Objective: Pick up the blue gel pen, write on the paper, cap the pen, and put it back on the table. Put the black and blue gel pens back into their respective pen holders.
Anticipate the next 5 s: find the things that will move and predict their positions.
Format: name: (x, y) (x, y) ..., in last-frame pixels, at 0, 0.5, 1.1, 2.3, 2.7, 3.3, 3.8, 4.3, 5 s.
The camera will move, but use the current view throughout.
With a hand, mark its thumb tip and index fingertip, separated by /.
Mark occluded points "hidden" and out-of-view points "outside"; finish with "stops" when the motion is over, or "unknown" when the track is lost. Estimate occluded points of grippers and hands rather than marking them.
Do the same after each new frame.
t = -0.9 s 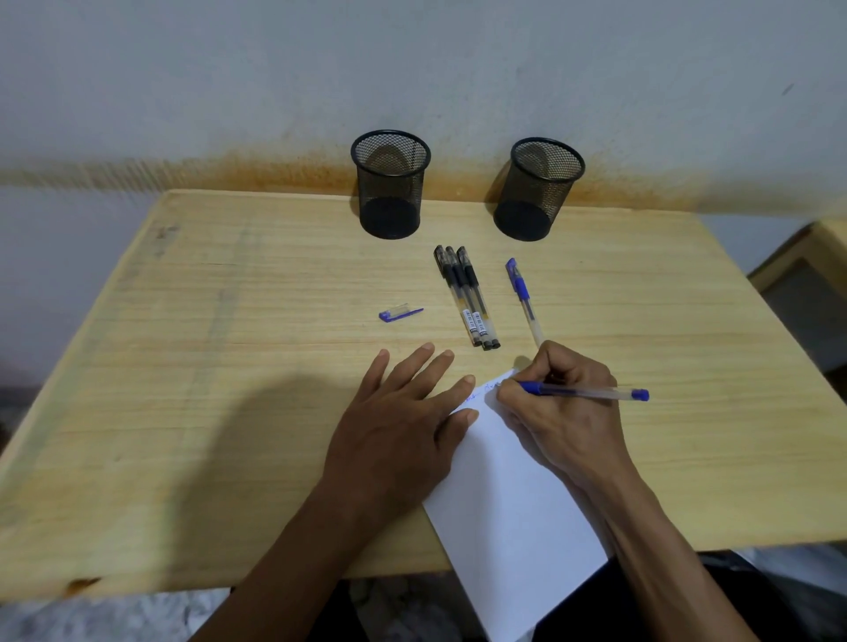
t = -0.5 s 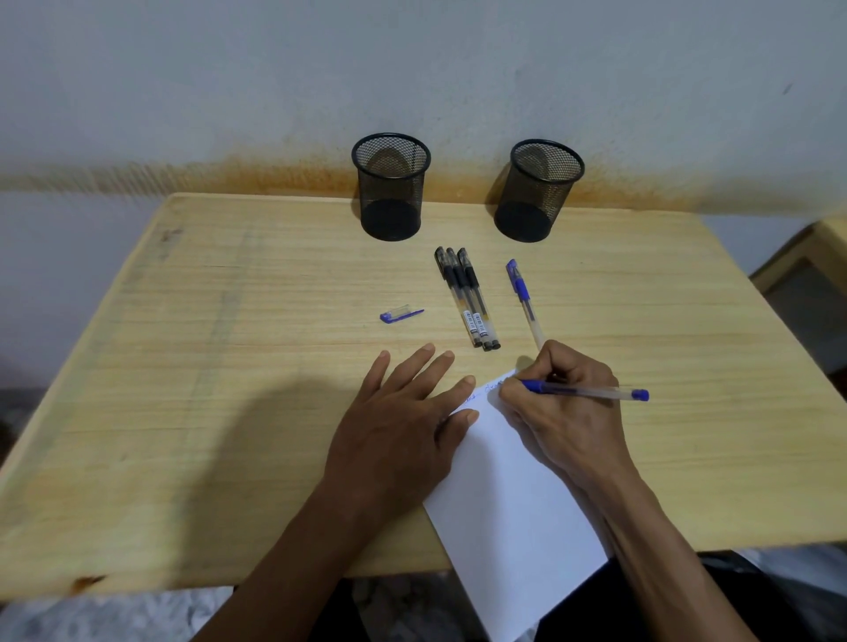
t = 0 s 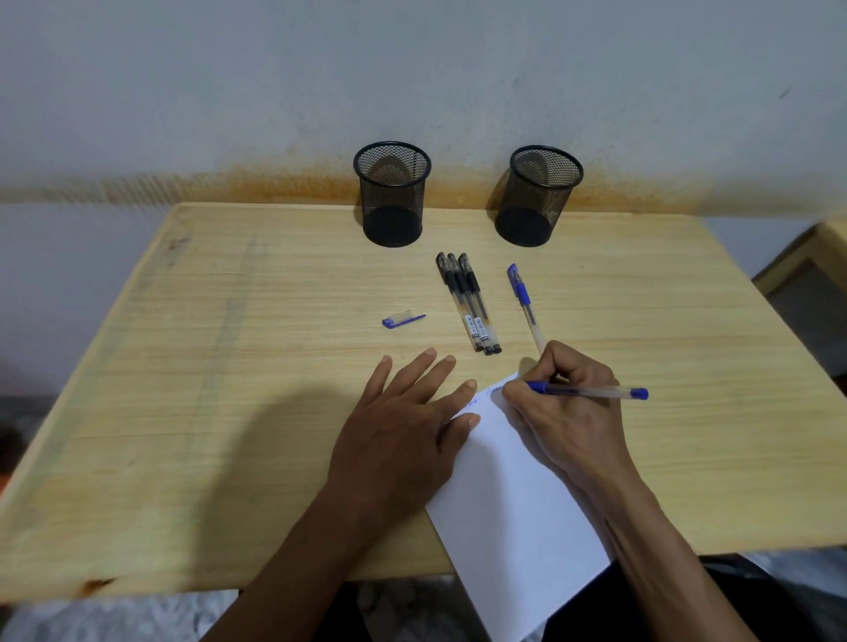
blue gel pen: (577, 390) (596, 389) (668, 388) (608, 391) (635, 399) (573, 348) (563, 316) (560, 316) (539, 290)
clear and blue pen cap: (402, 320) (402, 320) (407, 322) (487, 393) (499, 389) (531, 293) (545, 279) (548, 277) (515, 280)
blue gel pen: (528, 311) (528, 311) (528, 311) (528, 311) (528, 311) (528, 311) (528, 311) (528, 311) (534, 292)
bunch of black gel pens: (468, 304) (468, 304) (468, 304) (468, 304) (468, 304) (468, 304) (468, 304) (468, 304) (453, 294)
left hand: (466, 414)/(465, 388) (460, 398)/(453, 372) (402, 324)/(398, 329) (491, 396)/(503, 381) (512, 396)/(520, 381) (509, 304)/(486, 277) (438, 329)/(411, 300) (444, 305)/(416, 325) (487, 294)/(468, 279)
right hand: (512, 388)/(540, 401) (526, 383)/(544, 390) (577, 356)/(602, 358) (540, 388)/(549, 387) (581, 401)/(595, 393) (567, 358)/(570, 364) (569, 311)/(566, 320) (570, 282)/(583, 290) (540, 310)/(552, 291)

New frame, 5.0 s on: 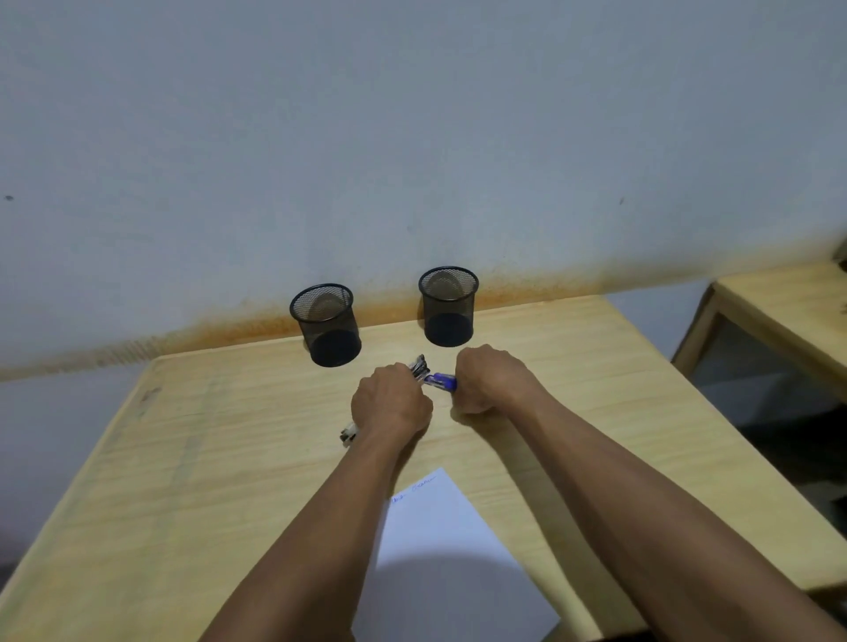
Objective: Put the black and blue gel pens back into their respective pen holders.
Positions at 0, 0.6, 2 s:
blue gel pen: (457, 385) (511, 261) (464, 293)
clear and blue pen cap: (435, 380) (533, 226) (470, 287)
blue gel pen: (454, 388) (508, 259) (462, 294)
bunch of black gel pens: (386, 400) (295, 285) (303, 312)
left hand: (414, 396)/(399, 384) (285, 242)/(312, 244) (313, 268)/(279, 274)
right hand: (460, 403)/(469, 384) (504, 229)/(479, 249) (435, 266)/(472, 253)

